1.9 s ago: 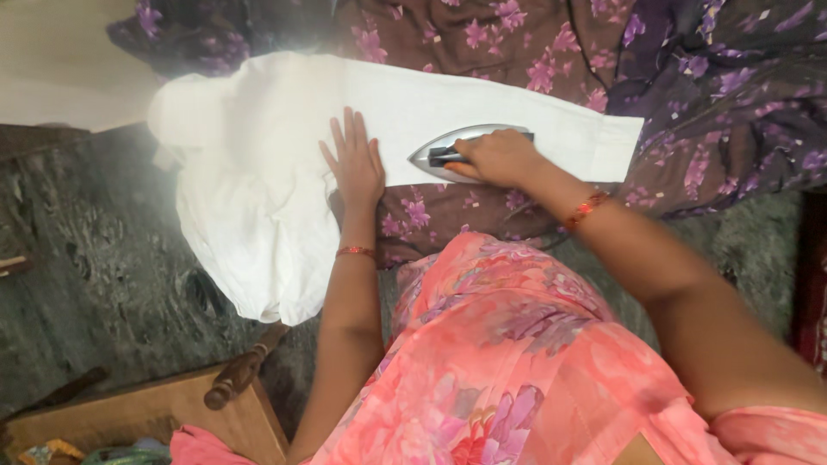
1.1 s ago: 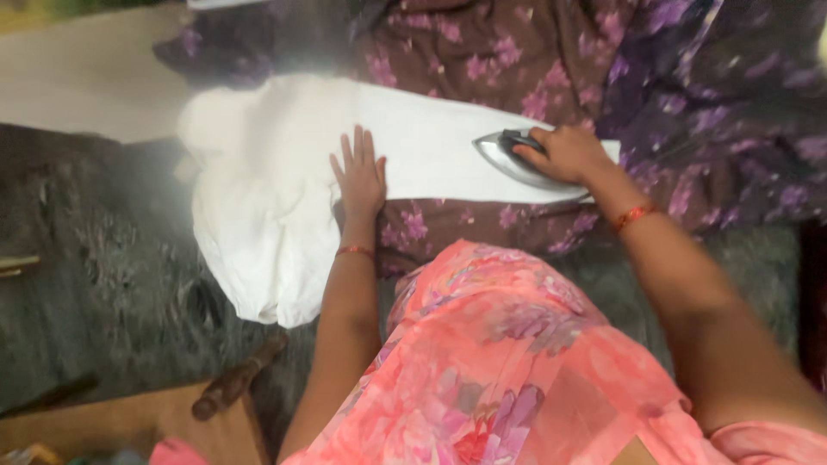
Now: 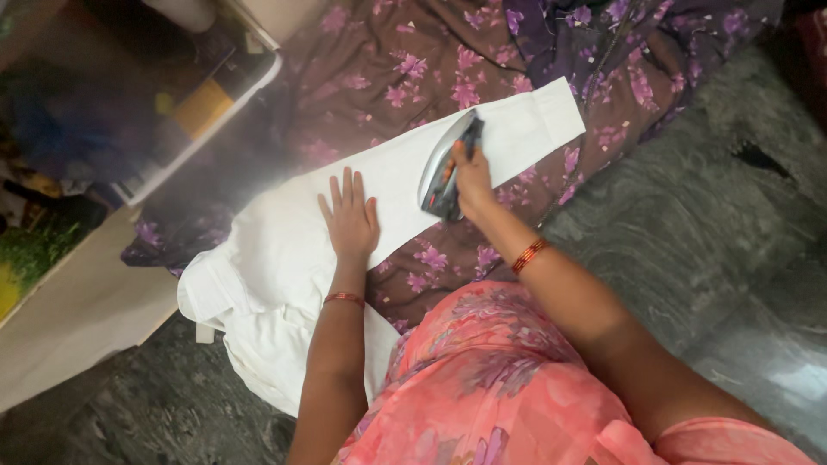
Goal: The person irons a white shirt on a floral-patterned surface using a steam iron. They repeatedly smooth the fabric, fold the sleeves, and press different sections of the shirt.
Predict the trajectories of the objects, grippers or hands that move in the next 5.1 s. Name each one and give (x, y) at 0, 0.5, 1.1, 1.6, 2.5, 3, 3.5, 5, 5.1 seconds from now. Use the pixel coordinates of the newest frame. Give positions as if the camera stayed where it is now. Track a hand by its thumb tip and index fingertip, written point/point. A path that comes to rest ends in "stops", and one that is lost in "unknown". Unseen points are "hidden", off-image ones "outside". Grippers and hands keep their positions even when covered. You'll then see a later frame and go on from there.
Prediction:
silver and black iron: (450, 164) (471, 148) (483, 141) (485, 167) (490, 168) (495, 159) (536, 171) outside outside
left hand: (372, 198)/(356, 172) (375, 196)/(361, 171) (375, 196)/(363, 169) (379, 195)/(366, 169) (379, 193)/(367, 164) (383, 192)/(370, 164) (386, 182)/(371, 156) (479, 102)/(474, 97) (445, 127)/(442, 124)
right hand: (455, 142)/(454, 149) (486, 122)/(480, 133) (502, 113)/(495, 120) (504, 147)/(498, 149) (520, 154)/(514, 160) (517, 141)/(509, 148) (552, 165)/(551, 164) outside outside

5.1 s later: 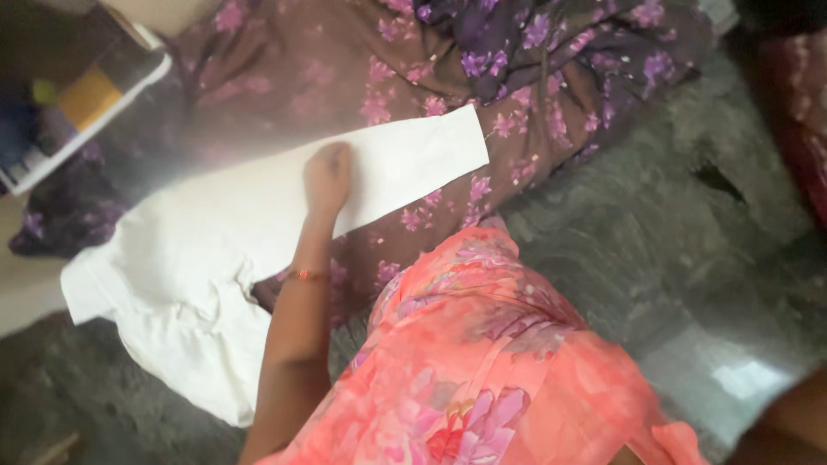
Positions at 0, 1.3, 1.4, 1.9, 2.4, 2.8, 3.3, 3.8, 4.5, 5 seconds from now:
silver and black iron: (709, 149) (428, 148) (423, 150) (449, 133) (437, 138) (437, 128) (436, 132) (434, 136) (437, 148) (436, 155)
left hand: (347, 147)/(346, 143) (333, 174)/(340, 143) (337, 170)/(341, 140) (451, 152)/(432, 109) (438, 141)/(428, 129) (447, 132)/(435, 121) (446, 134)/(435, 121) (445, 140)/(433, 128) (445, 152)/(437, 140) (445, 161)/(442, 148)
right hand: (751, 185)/(752, 202) (447, 126)/(439, 130) (442, 127)/(435, 131) (482, 146)/(482, 141) (475, 155)/(484, 151) (475, 157)/(482, 151) (474, 156)/(482, 150) (475, 156)/(481, 151) (486, 160)/(492, 154) (491, 162)/(497, 155)

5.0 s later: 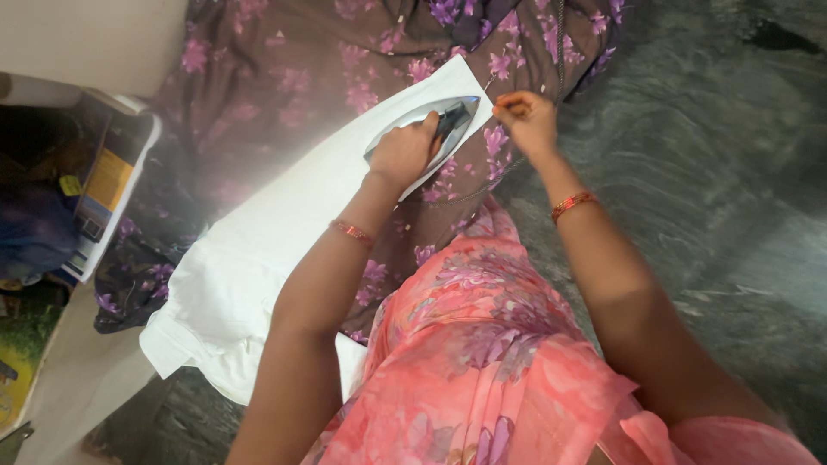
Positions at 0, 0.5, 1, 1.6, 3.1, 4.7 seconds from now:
silver and black iron: (426, 133) (431, 130) (430, 131) (432, 134) (351, 135) (372, 137)
left hand: (437, 137)/(430, 123) (441, 132)/(436, 118) (442, 137)/(437, 122) (445, 138)/(440, 124) (336, 138)/(320, 122) (360, 156)/(356, 162)
right hand: (495, 111)/(500, 100) (497, 109)/(501, 101) (500, 105)/(502, 98) (498, 103)/(500, 97) (504, 100)/(506, 93) outside

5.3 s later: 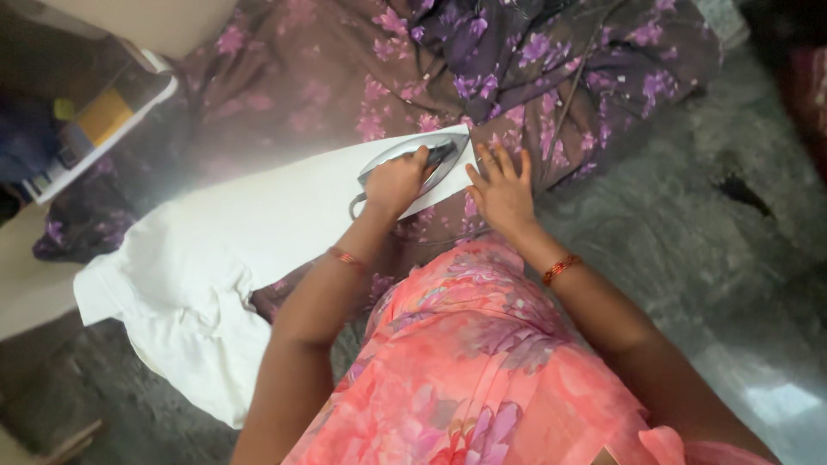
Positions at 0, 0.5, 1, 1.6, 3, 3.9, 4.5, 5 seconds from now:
silver and black iron: (419, 163) (405, 150) (409, 143) (417, 156) (371, 182) (366, 129) (303, 225) (325, 224)
left hand: (435, 165)/(422, 156) (428, 151)/(412, 141) (432, 141)/(416, 130) (439, 161)/(425, 148) (388, 180)/(374, 172) (389, 135)/(408, 113) (314, 261)/(259, 245) (327, 264)/(257, 250)
right hand: (468, 190)/(469, 164) (488, 168)/(482, 150) (497, 157)/(484, 148) (497, 148)/(484, 142) (500, 129)/(487, 122) (390, 169)/(369, 128) (304, 240)/(308, 220) (315, 237)/(319, 214)

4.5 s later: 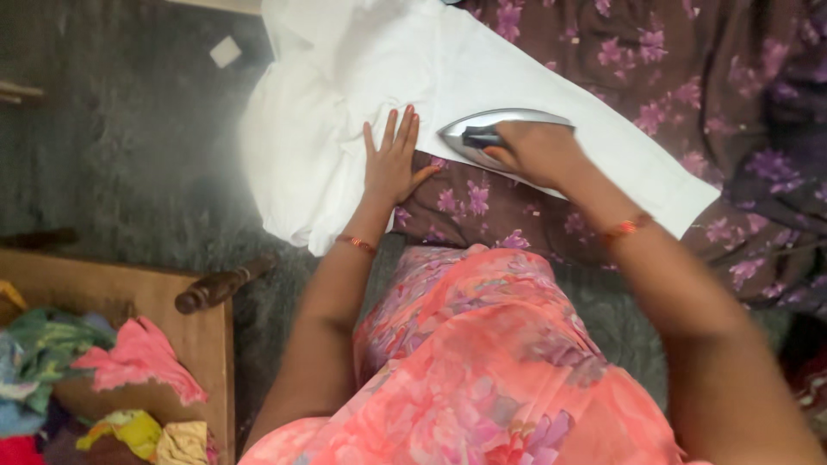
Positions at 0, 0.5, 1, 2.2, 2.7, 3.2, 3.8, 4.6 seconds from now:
silver and black iron: (501, 139) (500, 154) (526, 119) (480, 117) (495, 127) (531, 141) (607, 144) (690, 141)
left hand: (441, 170)/(413, 114) (445, 181)/(404, 115) (460, 167)/(415, 123) (455, 163)/(429, 81) (453, 162)/(421, 77) (497, 128)/(477, 80) (504, 114)/(487, 64) (516, 108)/(499, 58)
right hand: (492, 152)/(504, 140) (485, 156)/(500, 142) (521, 103)/(542, 95) (484, 98)/(504, 101) (501, 112)/(519, 115) (535, 125)/(553, 122) (613, 129)/(628, 132) (724, 131)/(720, 138)

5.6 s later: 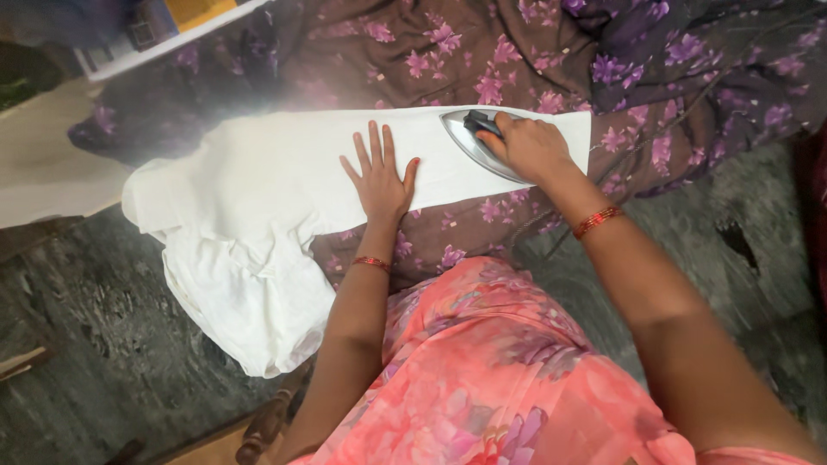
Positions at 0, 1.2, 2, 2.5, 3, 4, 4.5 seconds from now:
silver and black iron: (492, 142) outside outside outside hidden hidden hidden
white shirt: (291, 194) (291, 194) (291, 194) (291, 194) (291, 194) (377, 139) (325, 192)
left hand: (416, 159)/(383, 126) (517, 166)/(515, 117) (523, 164)/(522, 118) (524, 166)/(522, 119) (481, 159)/(470, 112) (263, 170)/(262, 158) (41, 384)/(40, 366)
right hand: (479, 139)/(501, 133) outside outside outside (725, 4)/outside outside unknown

